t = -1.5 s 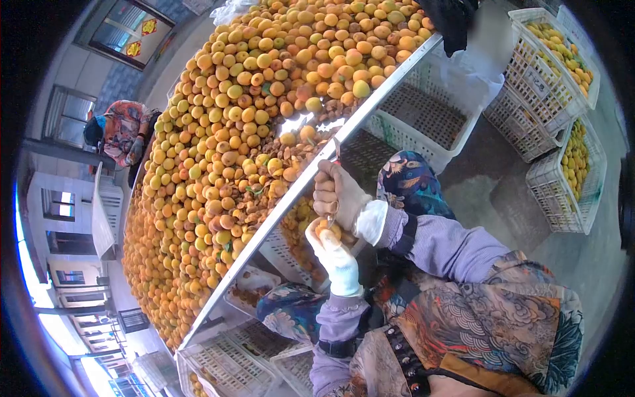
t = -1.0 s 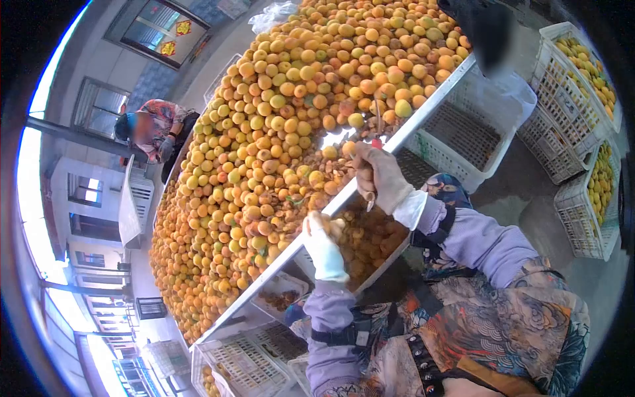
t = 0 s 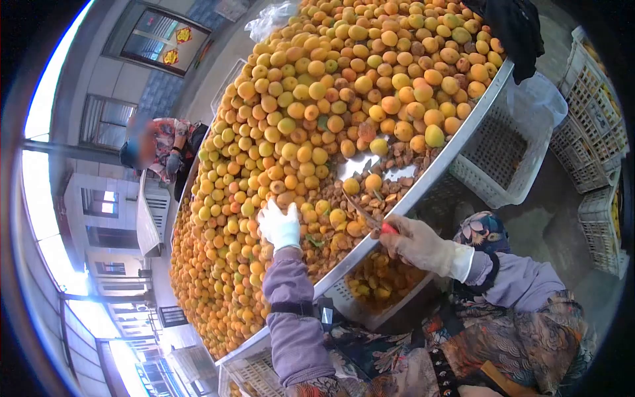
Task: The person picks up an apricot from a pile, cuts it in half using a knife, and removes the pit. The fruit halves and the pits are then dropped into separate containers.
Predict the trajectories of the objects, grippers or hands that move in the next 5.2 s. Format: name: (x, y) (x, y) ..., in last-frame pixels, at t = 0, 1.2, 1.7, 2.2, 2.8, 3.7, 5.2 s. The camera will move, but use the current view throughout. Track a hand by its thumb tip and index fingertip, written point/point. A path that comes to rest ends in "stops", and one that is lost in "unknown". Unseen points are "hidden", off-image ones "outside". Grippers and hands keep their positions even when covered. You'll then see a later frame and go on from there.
red-handled knife with pitting scoop: (387, 227) (378, 317) (379, 334) (388, 325) (394, 319) (394, 332) (385, 318)
orange apricot: hidden (363, 321) (372, 330) (377, 327) (385, 322) (369, 325) (370, 311)
left hand: (292, 206)/(272, 198) (371, 331)/(356, 302) (385, 340)/(372, 313) (389, 334)/(378, 315) (392, 328)/(390, 312) (377, 333)/(364, 312) (361, 318)/(368, 298)
right hand: (379, 238)/(378, 233) (379, 321)/(385, 330) (382, 338)/(398, 346) (388, 326)/(403, 343) (392, 321)/(410, 332) (395, 339)/(411, 345) (386, 320)/(401, 335)

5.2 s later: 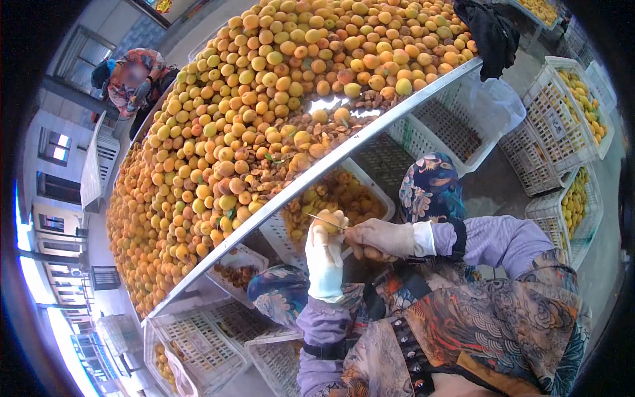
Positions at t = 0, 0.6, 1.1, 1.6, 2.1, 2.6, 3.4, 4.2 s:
red-handled knife with pitting scoop: (346, 230) (348, 234) (348, 228) (346, 227) (343, 223) (345, 224) (336, 204) (331, 197)
orange apricot: (328, 223) (326, 223) (328, 220) (329, 218) (330, 213) (331, 213) (331, 226) (314, 233)
left hand: (320, 227)/(326, 213) (308, 225)/(326, 215) (316, 224)/(328, 212) (323, 219)/(333, 211) (323, 212)/(336, 207) (315, 213)/(337, 208) (336, 225)/(325, 216) (285, 232)/(311, 223)
right hand: (348, 231)/(362, 255) (350, 232)/(363, 256) (350, 229)/(361, 254) (346, 226)/(359, 252) (346, 221)/(356, 246) (347, 221)/(352, 249) (327, 213)/(328, 218) (322, 212)/(330, 204)

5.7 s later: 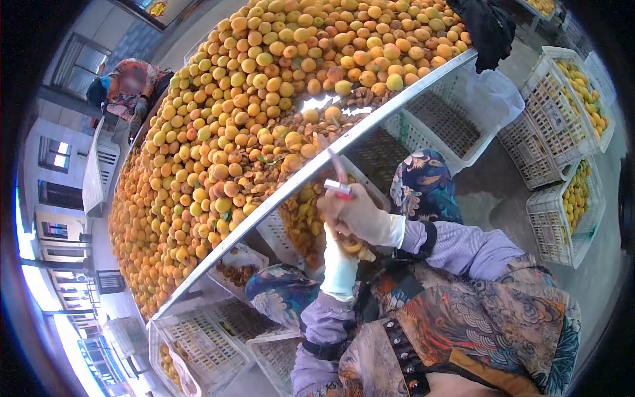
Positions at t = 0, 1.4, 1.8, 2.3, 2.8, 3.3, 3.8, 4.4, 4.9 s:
red-handled knife with pitting scoop: (342, 190) (360, 163) (367, 162) (364, 154) (363, 135) (358, 108) (360, 108) (361, 117) (368, 117)
orange apricot: (347, 241) (353, 235) (358, 232) (351, 228) (333, 222) (322, 223) hidden hidden hidden
left hand: (330, 225)/(351, 225) (345, 226)/(350, 222) (349, 225)/(354, 221) (365, 232)/(345, 210) (330, 215)/(331, 211) (306, 210)/(317, 209) (300, 197)/(300, 192) (262, 122)/(250, 109) (282, 69)/(261, 66)
right hand: (326, 191)/(330, 210) (345, 166)/(360, 188) (350, 162)/(355, 181) (346, 154)/(350, 173) (345, 135)/(348, 158) (340, 109)/(343, 129) (348, 110)/(351, 129) (345, 123)/(351, 140) (352, 121)/(355, 134)

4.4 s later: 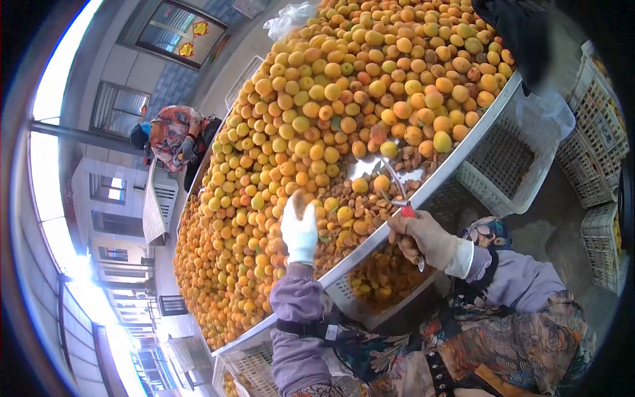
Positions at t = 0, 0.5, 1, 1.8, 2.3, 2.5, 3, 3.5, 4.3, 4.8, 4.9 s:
red-handled knife with pitting scoop: (407, 210) (414, 207) (404, 216) (412, 204) (407, 209) (401, 238) (396, 296) (399, 296) (398, 319) stops
bright orange apricot: (325, 112) (325, 112) (327, 134) (354, 146) (355, 248) (353, 282) (350, 310) (338, 303) (369, 327) stops
left hand: (310, 205)/(296, 191) (321, 135)/(299, 132) (334, 142)/(319, 139) (361, 154)/(349, 138) (356, 253)/(341, 240) (359, 283)/(342, 274) (358, 309)/(321, 288) (346, 299)/(322, 275) (371, 333)/(363, 306) (373, 332)/(356, 302) (373, 333)/(355, 302)
right hand: (391, 221)/(397, 238) (398, 215)/(402, 229) (386, 224)/(389, 238) (397, 212)/(400, 222) (395, 217)/(395, 229) (388, 250)/(391, 257) (386, 307)/(393, 306) (391, 306)/(398, 310) (398, 327)/(400, 334) (396, 332)/(406, 338) (396, 332)/(405, 339)

